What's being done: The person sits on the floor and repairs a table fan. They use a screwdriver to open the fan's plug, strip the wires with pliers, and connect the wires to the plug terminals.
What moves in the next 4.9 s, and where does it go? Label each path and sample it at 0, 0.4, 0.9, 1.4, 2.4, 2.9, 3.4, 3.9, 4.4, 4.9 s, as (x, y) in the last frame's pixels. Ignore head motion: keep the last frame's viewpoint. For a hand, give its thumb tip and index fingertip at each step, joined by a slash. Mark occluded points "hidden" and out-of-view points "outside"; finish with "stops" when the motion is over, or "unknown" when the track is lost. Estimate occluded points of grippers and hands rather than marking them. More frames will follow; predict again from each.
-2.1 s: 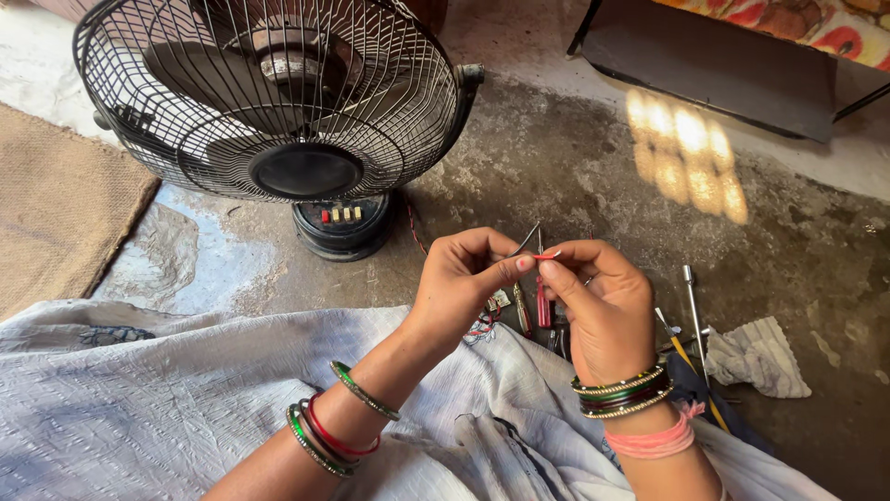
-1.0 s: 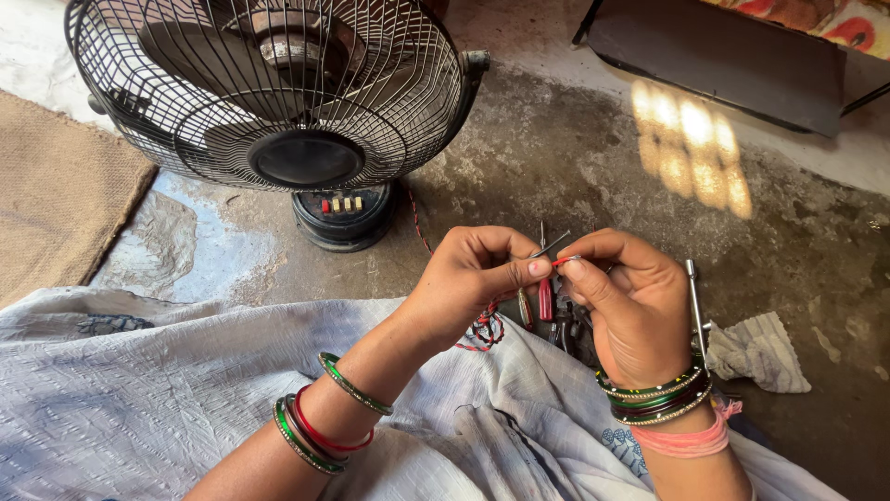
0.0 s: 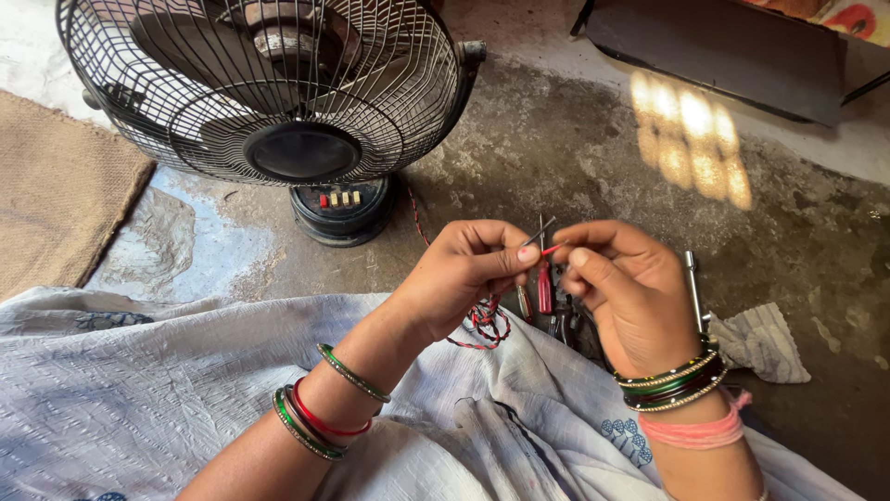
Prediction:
red and black twisted wire: (485, 312) (480, 311) (486, 312) (495, 319) (484, 328) (494, 326) (497, 325) (483, 320) (473, 322) (466, 306)
left hand: (533, 249)/(536, 262) (538, 261)/(531, 259) (542, 264)/(551, 250) (548, 266)/(552, 249) (550, 267)/(550, 261) (551, 265)/(550, 262) (552, 268)/(545, 260) (546, 259)/(542, 246) (546, 273)/(542, 285) (520, 257)/(525, 254)
right hand: (579, 258)/(570, 244) (573, 254)/(573, 244) (564, 244)/(575, 245) (567, 242)/(573, 248) (566, 250)/(553, 258) (570, 248)/(555, 256) (606, 232)/(595, 225) (560, 258)/(557, 248) (558, 263)/(561, 261) (579, 244)/(574, 240)

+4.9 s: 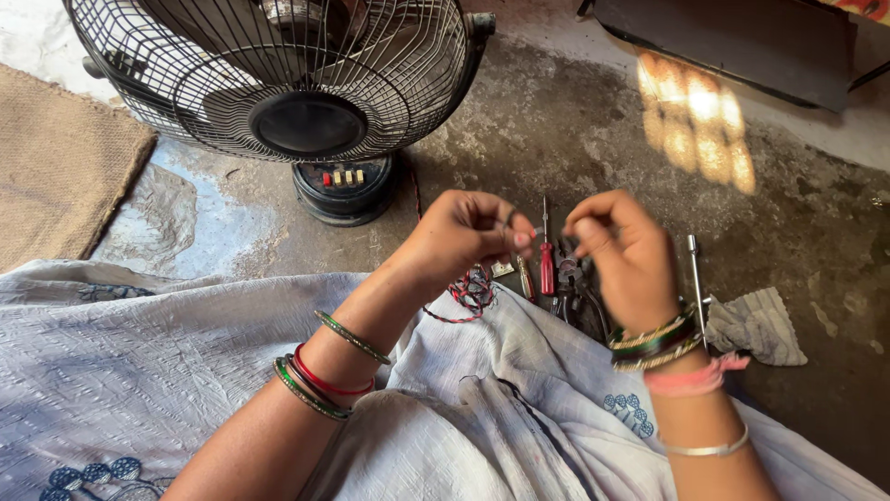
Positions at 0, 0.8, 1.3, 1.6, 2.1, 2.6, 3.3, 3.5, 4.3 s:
red and black twisted wire: (471, 287) (472, 292) (479, 291) (477, 289) (474, 283) (475, 281) (474, 279) (469, 276) (440, 254)
pliers with dark brown handles: (576, 287) (576, 287) (576, 287) (576, 287) (573, 271) (583, 273) (588, 279) (587, 270) (520, 232)
left hand: (527, 238)/(531, 235) (533, 250)/(533, 247) (536, 243)/(538, 241) (526, 235)/(525, 240) (520, 221)/(519, 222) (514, 219)/(512, 216) (509, 218)/(508, 216) (505, 219)/(507, 214) (458, 177)/(458, 170)
right hand: (585, 226)/(580, 222) (554, 239)/(554, 230) (552, 236)/(556, 233) (581, 231)/(586, 218) (563, 293)/(567, 282) (563, 317)/(588, 288) (564, 312)/(583, 308) (573, 287)/(585, 290) (528, 293)/(513, 273)

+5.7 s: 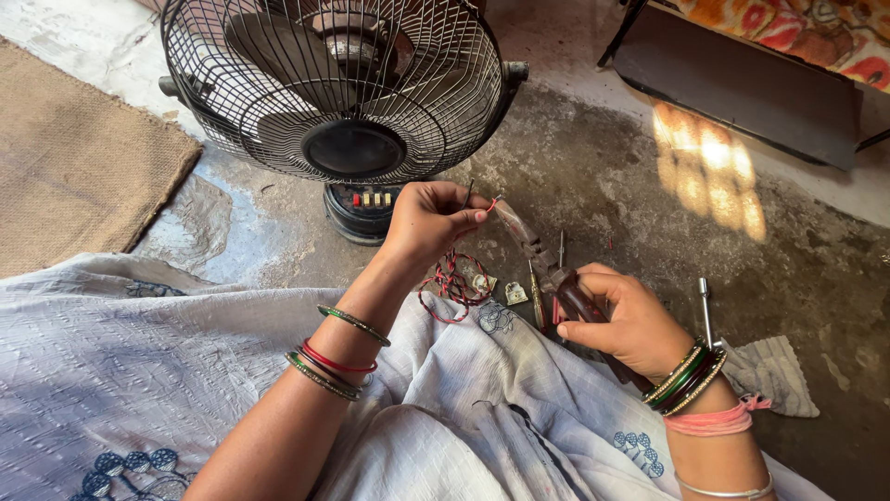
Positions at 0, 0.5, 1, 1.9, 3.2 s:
red and black twisted wire: (452, 276) (449, 275) (453, 278) (429, 289) (442, 285)
pliers with dark brown handles: (552, 273) (548, 275) (550, 274) (593, 274) (575, 276)
left hand: (484, 214)/(487, 206) (484, 213)/(486, 206) (484, 211)/(487, 207) (468, 220)/(475, 215) (497, 221)/(497, 220)
right hand: (561, 333)/(562, 321) (557, 331)/(550, 318) (557, 332)/(553, 321) (669, 321)/(659, 295) (586, 340)/(583, 311)

